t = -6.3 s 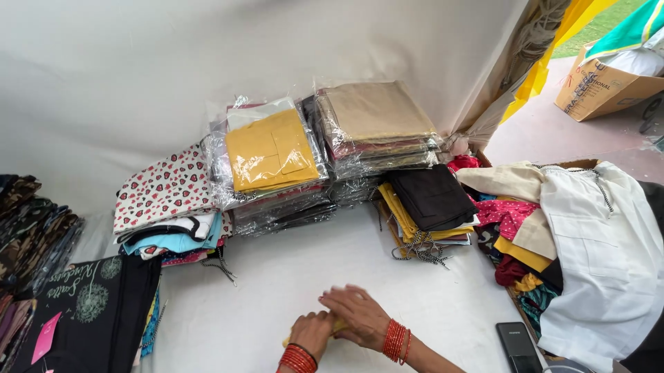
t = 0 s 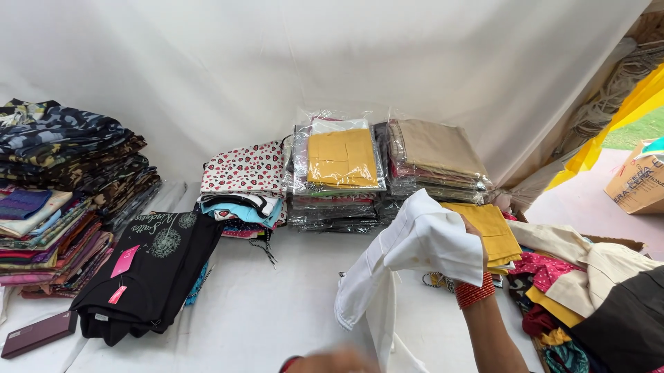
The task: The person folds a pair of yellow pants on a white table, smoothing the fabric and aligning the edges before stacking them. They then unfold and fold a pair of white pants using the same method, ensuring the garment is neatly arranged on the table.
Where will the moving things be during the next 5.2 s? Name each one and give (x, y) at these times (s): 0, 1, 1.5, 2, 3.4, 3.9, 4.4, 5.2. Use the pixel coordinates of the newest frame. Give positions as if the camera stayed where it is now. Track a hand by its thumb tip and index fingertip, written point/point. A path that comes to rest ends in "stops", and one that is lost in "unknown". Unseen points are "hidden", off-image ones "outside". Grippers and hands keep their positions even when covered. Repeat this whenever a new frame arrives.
white drawstring pants: (394, 254) (344, 290) (340, 289) (321, 298) (340, 302) (343, 300) (345, 252) (414, 246)
left hand: outside/(372, 345) (260, 288)/(288, 288) (259, 291)/(286, 288) (260, 315)/(234, 313) (242, 332)/(238, 329) (265, 318)/(253, 315) (343, 225)/(337, 215) (392, 182)/(382, 166)
right hand: (450, 201)/(430, 194) (445, 235)/(434, 227) (433, 233)/(427, 226) (409, 297)/(407, 295) (477, 313)/(473, 313) (418, 317)/(425, 303) (362, 302)/(376, 259) (416, 172)/(422, 148)

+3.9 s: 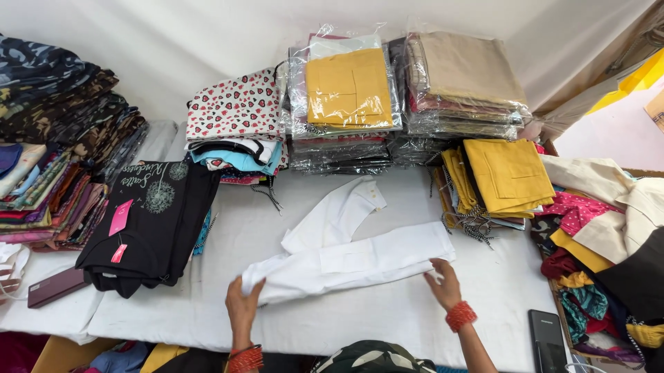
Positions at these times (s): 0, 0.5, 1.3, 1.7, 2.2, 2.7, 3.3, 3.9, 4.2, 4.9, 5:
white drawstring pants: (348, 257) (346, 223) (435, 241) (363, 257) (360, 257) (349, 209) (339, 171) (325, 185) (368, 211) (383, 226) (384, 220)
left hand: (263, 283)/(252, 280) (339, 215)/(332, 197) (412, 174)/(395, 147) (399, 188)/(441, 93) (415, 172)/(413, 138) (424, 96)/outside outside (249, 50)/outside (206, 180)/(211, 151) (251, 226)/(251, 195) (256, 221)/(252, 194)
right hand: (427, 272)/(435, 257) (367, 273)/(383, 225) (445, 142)/(459, 104) (424, 175)/(427, 143) (406, 182)/(422, 167) (405, 239)/(401, 229) (425, 264)/(417, 253) (440, 273)/(439, 265) (524, 266)/(526, 253) (533, 232)/(535, 224) (528, 230)/(531, 223)

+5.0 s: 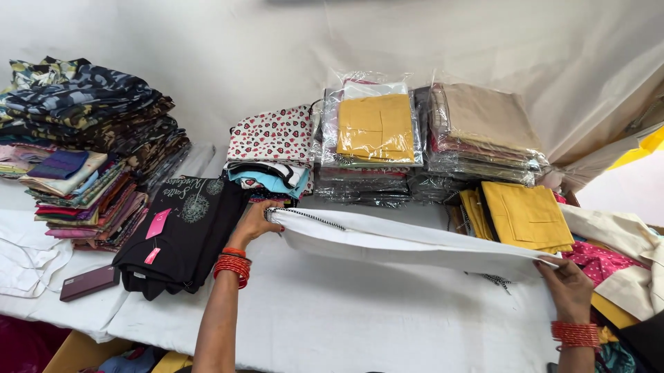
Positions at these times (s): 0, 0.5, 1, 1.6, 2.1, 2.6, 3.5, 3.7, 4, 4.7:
white drawstring pants: (399, 243) (393, 266) (377, 251) (382, 279) (383, 280) (377, 291) (376, 307) stops
left hand: (283, 231)/(282, 207) (292, 244)/(288, 236) (272, 266)/(270, 258) (293, 284)/(272, 289) (293, 281)/(276, 284) (275, 296)/(260, 288) (277, 327)/(251, 313) (304, 306)/(292, 289) (363, 325)/(361, 299) (334, 295)/(334, 285)
right hand: (539, 265)/(542, 259) (525, 258)/(531, 251) (497, 293)/(498, 287) (483, 308)/(497, 312) (480, 308)/(494, 306) (489, 312)/(502, 306) (479, 338)/(488, 327) (450, 337)/(452, 327) (378, 340)/(383, 312) (418, 305)/(432, 284)

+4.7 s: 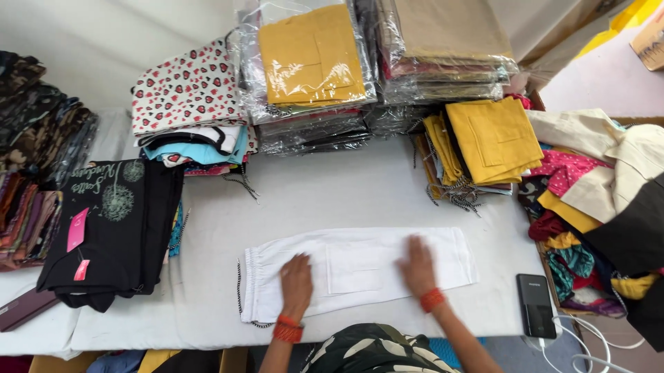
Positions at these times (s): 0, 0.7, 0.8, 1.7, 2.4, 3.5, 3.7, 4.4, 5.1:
left hand: (308, 268)/(306, 258) (306, 244)/(307, 241) (304, 243)/(308, 242) (289, 243)/(289, 244) (282, 243)/(276, 228) (304, 310)/(300, 300) (297, 312)/(296, 303) (267, 313)/(277, 304) (292, 291)/(290, 286)
right hand: (396, 260)/(408, 236) (423, 241)/(425, 230) (417, 242)/(420, 230) (449, 236)/(450, 236) (445, 230)/(455, 214) (467, 279)/(468, 270) (468, 279)/(468, 271) (469, 280)/(469, 276) (438, 269)/(441, 256)

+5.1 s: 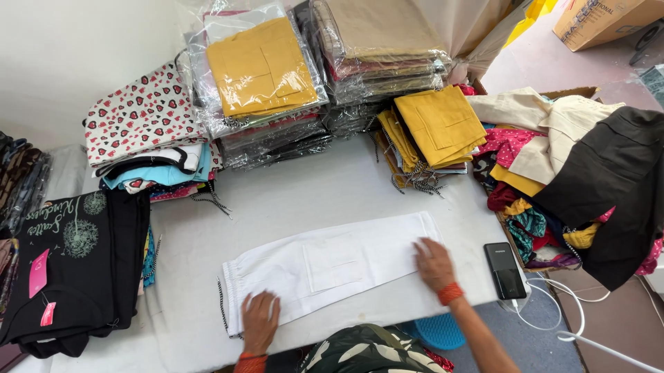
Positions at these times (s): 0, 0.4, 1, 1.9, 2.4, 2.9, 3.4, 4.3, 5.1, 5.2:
white drawstring pants: (335, 264) (335, 264) (335, 264) (335, 264) (335, 264) (335, 264) (335, 264) (335, 264) (341, 283) (340, 275)
left hand: (278, 301)/(275, 296) (326, 262)/(314, 240) (291, 262)/(269, 240) (265, 281)/(245, 264) (265, 283)/(246, 266) (292, 329)/(281, 310) (240, 320)/(247, 308) (258, 322)/(263, 304) (231, 283)/(225, 278) (235, 272)/(224, 267)
right hand: (415, 255)/(416, 242) (354, 271)/(354, 245) (416, 230)/(423, 208) (413, 222)/(427, 202) (416, 220)/(433, 202) (407, 254)/(423, 231) (367, 302)/(372, 265) (438, 263)/(437, 234) (442, 224)/(442, 224) (435, 222)/(438, 226)

